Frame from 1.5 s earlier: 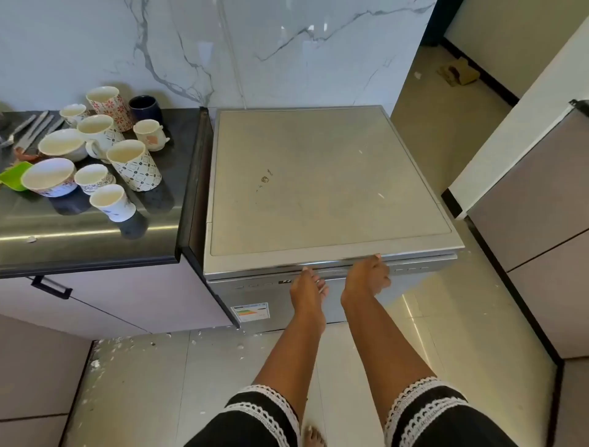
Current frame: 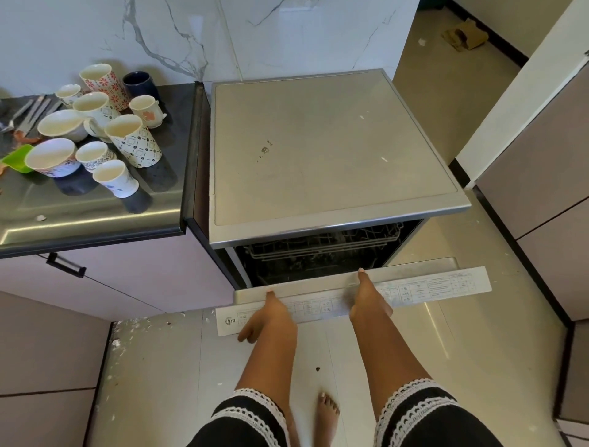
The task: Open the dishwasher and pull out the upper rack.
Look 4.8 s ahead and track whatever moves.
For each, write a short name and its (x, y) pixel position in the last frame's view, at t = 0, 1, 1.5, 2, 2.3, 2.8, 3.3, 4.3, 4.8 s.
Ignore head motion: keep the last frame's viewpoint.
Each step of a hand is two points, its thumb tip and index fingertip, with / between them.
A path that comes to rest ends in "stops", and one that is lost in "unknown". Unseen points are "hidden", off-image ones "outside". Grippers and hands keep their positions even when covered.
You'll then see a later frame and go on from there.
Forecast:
silver dishwasher door: (342, 289) (347, 340) (344, 365) (342, 386) (343, 381) (338, 376) (328, 373) stops
left hand: (274, 283)/(246, 324) (287, 385)/(227, 412) unknown
right hand: (358, 267)/(371, 299) (361, 369)/(366, 372) unknown

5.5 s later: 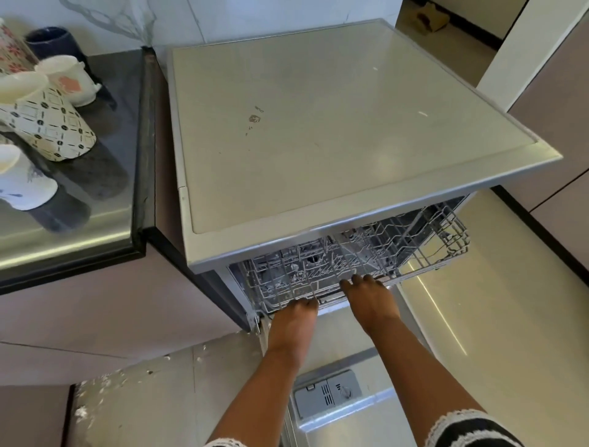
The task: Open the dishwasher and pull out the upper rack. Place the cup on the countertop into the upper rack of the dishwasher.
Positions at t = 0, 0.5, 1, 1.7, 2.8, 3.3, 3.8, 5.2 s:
upper wire dishwasher rack: (350, 256) (356, 273) (363, 276) (371, 284) stops
small white cup with blue motif: (20, 178) (20, 178) (20, 178) (20, 178) (44, 176) (61, 165) (268, 159) (330, 339)
left hand: (299, 309)/(311, 299) (321, 374)/(332, 352) (335, 394)/(343, 366) (296, 313)/(265, 258) outside (13, 159)/(7, 135) (261, 153)/(248, 129) (318, 350)/(326, 347)
right hand: (361, 294)/(344, 275) (383, 350)/(370, 327) (402, 371)/(380, 341) (314, 292)/(299, 256) outside/(35, 151) (13, 173)/(45, 141) (237, 183)/(277, 146) (320, 346)/(334, 318)

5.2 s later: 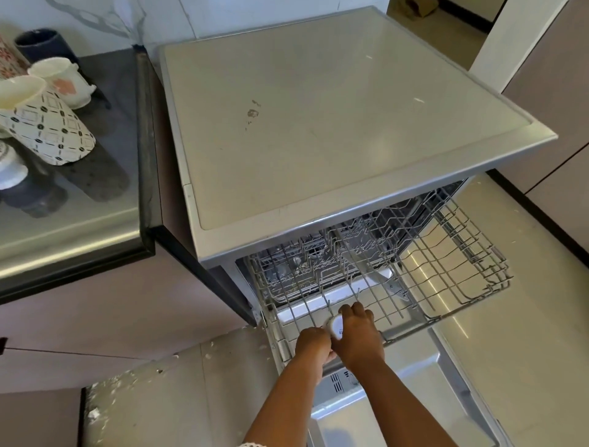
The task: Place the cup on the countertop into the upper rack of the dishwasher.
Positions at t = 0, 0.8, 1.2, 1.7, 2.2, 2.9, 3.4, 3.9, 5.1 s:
small white cup with patterned band: (9, 166) (9, 166) (9, 166) (9, 166) (9, 166) outside outside (162, 169) (334, 286)
left hand: (327, 338)/(334, 334) (326, 316)/(323, 318) (316, 262)/(325, 252) (59, 151)/(61, 126) outside outside outside (104, 178)/(110, 144) (325, 275)/(322, 268)
right hand: (329, 334)/(340, 307) (339, 319)/(356, 295) (341, 273)/(342, 240) (167, 172)/(151, 133) outside outside outside (133, 211)/(158, 144) (346, 299)/(330, 259)

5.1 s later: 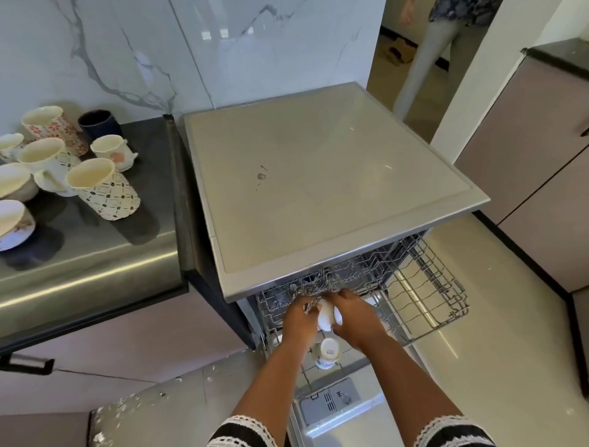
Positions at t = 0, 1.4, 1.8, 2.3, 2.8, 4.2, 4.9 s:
small white cup with patterned band: (325, 314) (318, 327) stops
white bowl with floral pattern: (13, 224) (13, 224) (13, 224) (13, 224) (13, 224) (17, 227) (36, 226)
left hand: (318, 306)/(315, 300) (309, 318)/(305, 295) (315, 311)/(316, 286) (276, 311)/(272, 268) (133, 312)/(119, 271) outside (10, 262)/outside
right hand: (334, 325)/(322, 293) (314, 330)/(315, 300) (329, 311)/(331, 283) (308, 292)/(307, 255) (172, 284)/(167, 246) (8, 247)/(10, 229) (28, 244)/(33, 226)

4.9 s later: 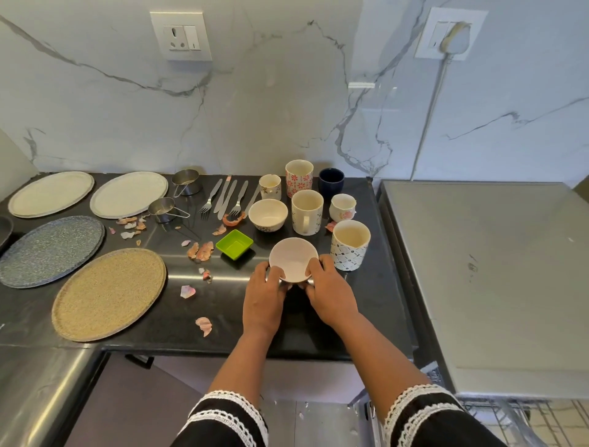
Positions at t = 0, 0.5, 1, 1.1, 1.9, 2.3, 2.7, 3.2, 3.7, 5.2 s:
white bowl with floral pattern: (294, 260) (355, 284) (459, 336) (491, 351) outside outside outside outside outside outside
left hand: (286, 289)/(281, 279) (345, 321)/(343, 305) (443, 373)/(440, 355) (470, 389)/(469, 368) outside outside/(573, 427) outside outside outside outside/(557, 406)
right hand: (305, 281)/(310, 267) (371, 312)/(377, 295) (478, 376)/(489, 364) (509, 394)/(522, 381) outside outside outside outside outside outside

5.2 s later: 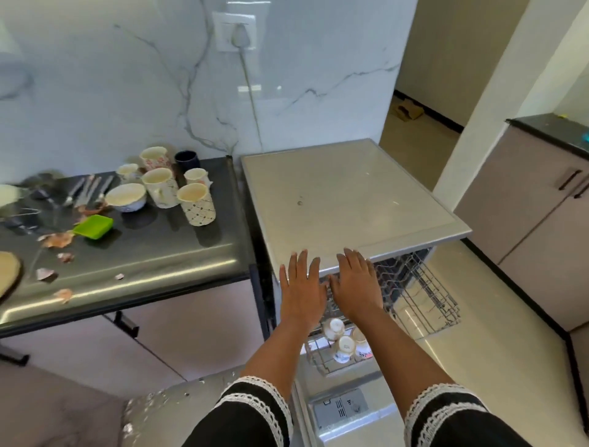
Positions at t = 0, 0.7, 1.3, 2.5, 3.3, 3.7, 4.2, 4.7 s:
large mug with black lattice pattern: (197, 204) (197, 204) (200, 206) (249, 221) (385, 267) (381, 292) (372, 299) (342, 298)
left hand: (323, 284)/(317, 260) (200, 238)/(186, 224) (186, 219)/(173, 203) (246, 232)/(230, 211) (390, 270)/(366, 261) (379, 287)/(371, 295) (387, 317)/(365, 288) (336, 307)/(334, 292)
right hand: (332, 271)/(341, 249) (212, 237)/(221, 217) (186, 217)/(207, 197) (237, 224)/(257, 217) (386, 267)/(404, 266) (382, 289)/(394, 280) (370, 284)/(381, 284) (335, 281)/(349, 279)

